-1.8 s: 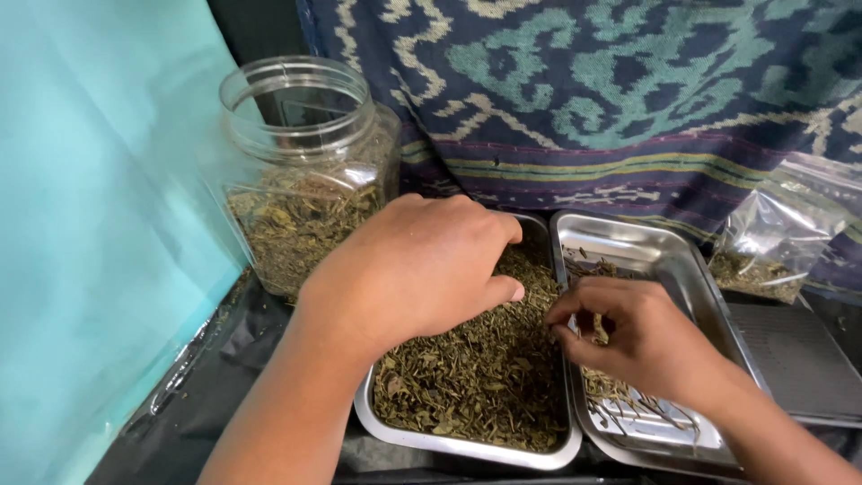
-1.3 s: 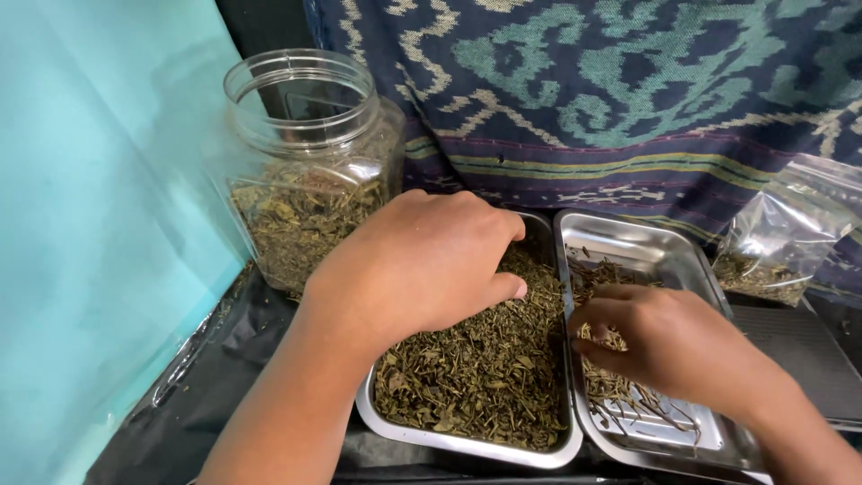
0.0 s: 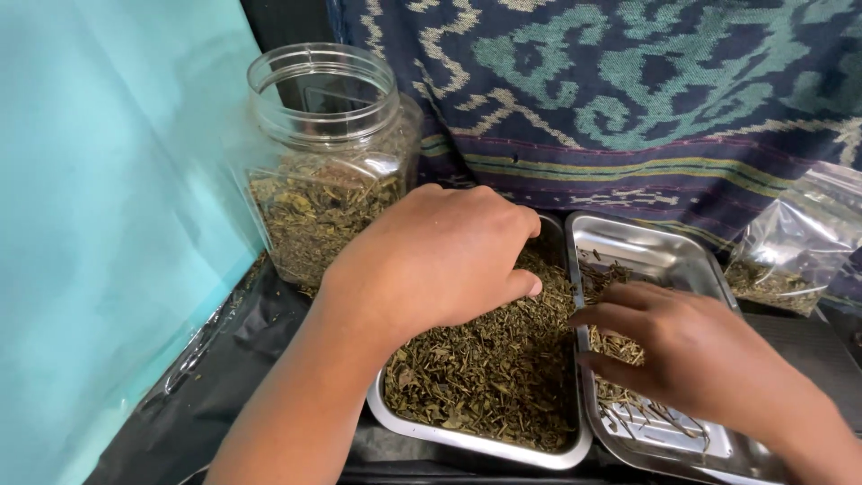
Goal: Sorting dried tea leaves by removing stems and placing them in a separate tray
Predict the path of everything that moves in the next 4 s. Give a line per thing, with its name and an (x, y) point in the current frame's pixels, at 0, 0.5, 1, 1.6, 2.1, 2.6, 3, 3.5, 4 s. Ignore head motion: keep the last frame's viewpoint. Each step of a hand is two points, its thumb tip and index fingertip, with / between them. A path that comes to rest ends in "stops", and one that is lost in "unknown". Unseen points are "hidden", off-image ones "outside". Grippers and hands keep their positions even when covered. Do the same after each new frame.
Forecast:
left hand: (533, 287)/(525, 245) (518, 275)/(514, 236) (520, 270)/(513, 231) (521, 267)/(487, 259) (525, 273)/(507, 255) (531, 274)/(522, 227) (526, 274)/(511, 252) (526, 275)/(489, 268) (528, 275)/(527, 224)
right hand: (585, 365)/(569, 327) (486, 337)/(474, 293) (497, 391)/(446, 295) (525, 336)/(484, 237) (527, 307)/(491, 268) (535, 254)/(515, 213) (531, 348)/(498, 270) (512, 298)/(489, 265) (489, 363)/(470, 305)

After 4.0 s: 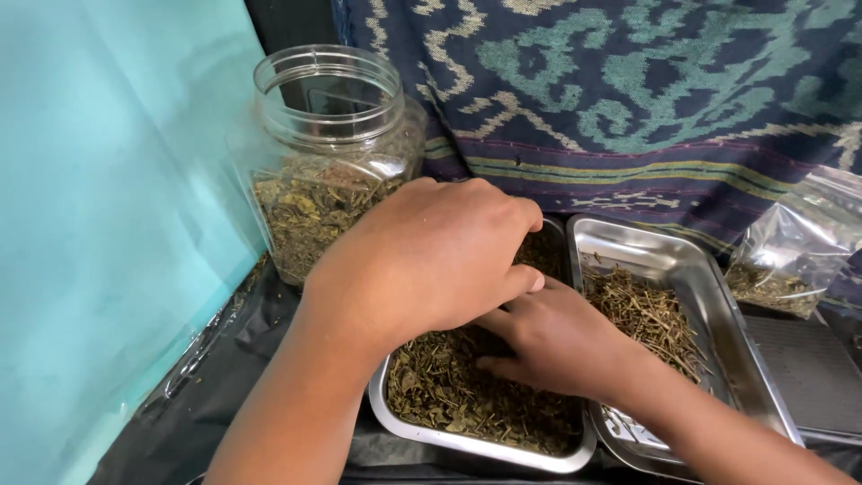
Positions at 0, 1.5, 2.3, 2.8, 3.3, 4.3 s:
left hand: (532, 278)/(530, 226) (535, 290)/(536, 245) (454, 275)/(456, 284) (457, 256)/(459, 274) (442, 257)/(458, 277) (531, 227)/(519, 242)
right hand: (489, 366)/(470, 307) (629, 343)/(613, 331) (520, 325)/(517, 294) (511, 308)/(515, 295) (608, 350)/(594, 345) (544, 321)/(552, 296)

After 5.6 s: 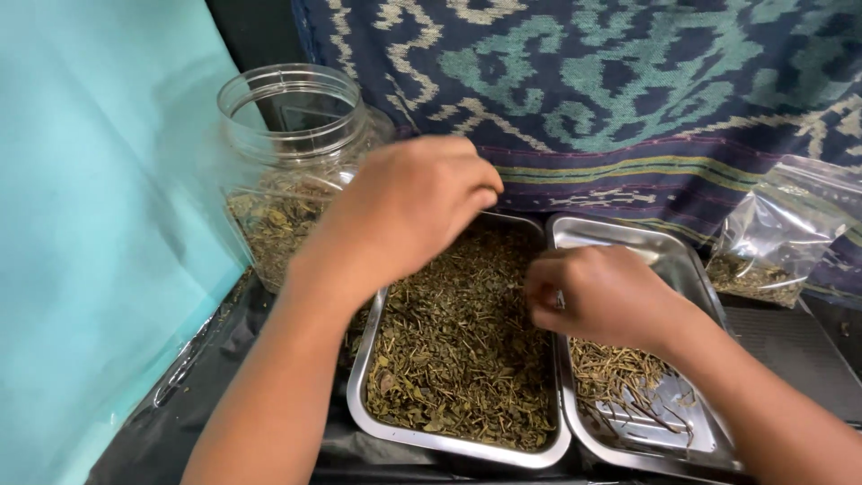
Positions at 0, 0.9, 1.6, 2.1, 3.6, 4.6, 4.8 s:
left hand: (492, 199)/(495, 193) (328, 99)/(343, 83) (416, 106)/(423, 95) (464, 143)/(455, 147) (456, 291)/(446, 293) (461, 282)/(437, 272) (465, 286)/(440, 268)
right hand: (539, 314)/(539, 309) (490, 249)/(481, 238) (421, 243)/(420, 258) (474, 274)/(455, 278) (516, 313)/(514, 304) (586, 327)/(584, 341) (601, 358)/(591, 337)

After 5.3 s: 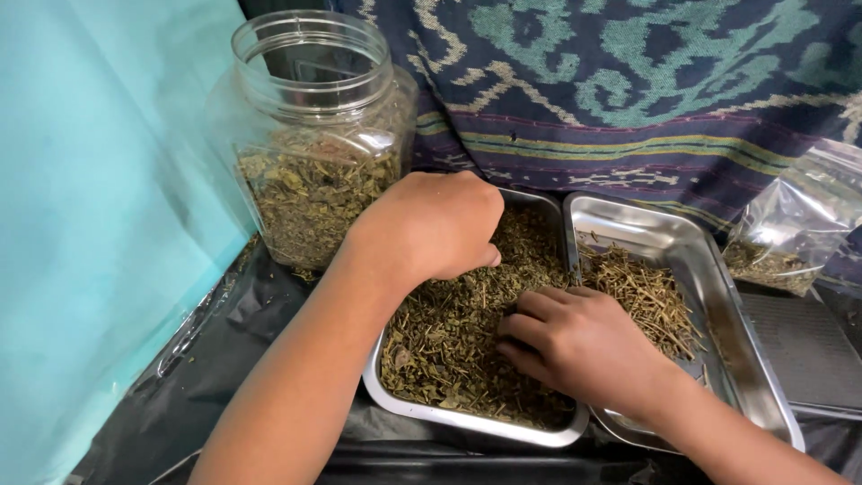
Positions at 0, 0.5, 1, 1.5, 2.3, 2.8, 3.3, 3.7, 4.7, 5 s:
left hand: (495, 259)/(465, 239) (505, 258)/(471, 240) (505, 256)/(469, 236) (501, 259)/(460, 243) (491, 249)/(454, 232) (502, 280)/(482, 260) (492, 319)/(476, 291) (496, 291)/(468, 282) (496, 306)/(496, 288) (481, 286)/(466, 283)
right hand: (501, 346)/(511, 334) (570, 357)/(567, 348) (494, 348)/(500, 336) (594, 297)/(588, 285) (521, 299)/(521, 284) (635, 272)/(631, 246) (654, 265)/(645, 240) (658, 273)/(646, 246) (670, 279)/(653, 247) (660, 291)/(637, 252)

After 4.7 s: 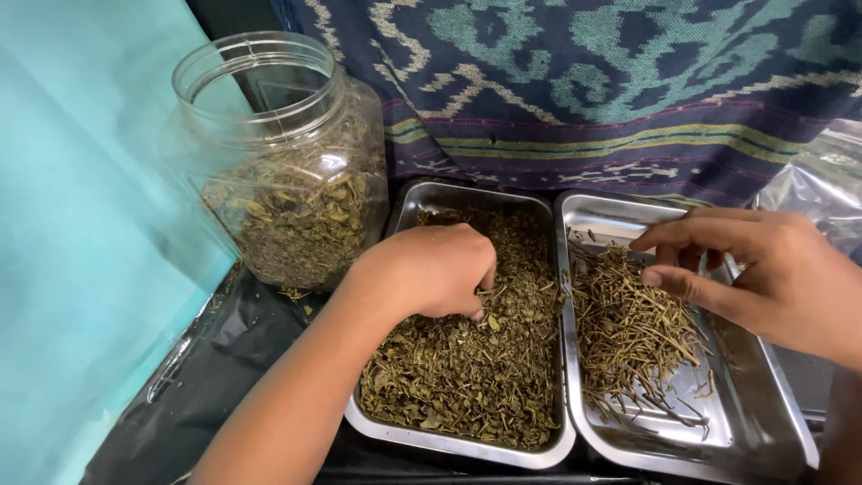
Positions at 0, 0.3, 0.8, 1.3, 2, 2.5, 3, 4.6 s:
left hand: (473, 319)/(476, 299) (458, 298)/(437, 299) (556, 303)/(542, 295) (481, 307)/(459, 308) (540, 305)/(520, 298) (551, 306)/(535, 295) (547, 281)/(606, 253) unknown
right hand: (655, 285)/(639, 249) (642, 299)/(621, 256) (570, 339)/(565, 312) (670, 286)/(668, 277) (567, 322)/(573, 297) (557, 321)/(572, 303) (600, 303)/(596, 303) (629, 335)/(617, 282)

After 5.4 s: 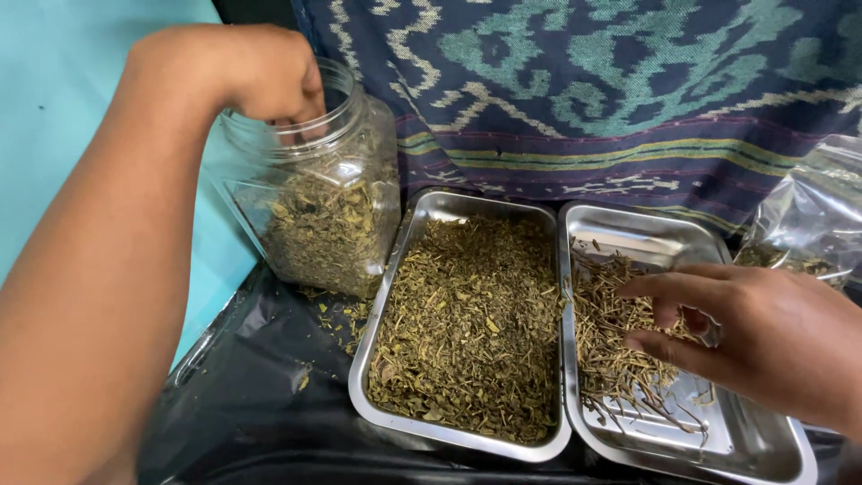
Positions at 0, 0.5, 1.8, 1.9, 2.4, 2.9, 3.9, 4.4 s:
left hand: (299, 113)/(308, 126) (477, 258)/(497, 217) (460, 244)/(455, 229) (460, 244)/(449, 237) (495, 215)/(458, 236) (389, 63)/(386, 85) (464, 196)/(464, 170) (458, 202)/(454, 178)
right hand: (633, 344)/(617, 289) (583, 350)/(573, 305) (473, 228)/(480, 221) (482, 227)/(483, 219) (508, 224)/(506, 218) (506, 230)/(494, 224) (496, 228)/(489, 219) (453, 219)/(463, 218)

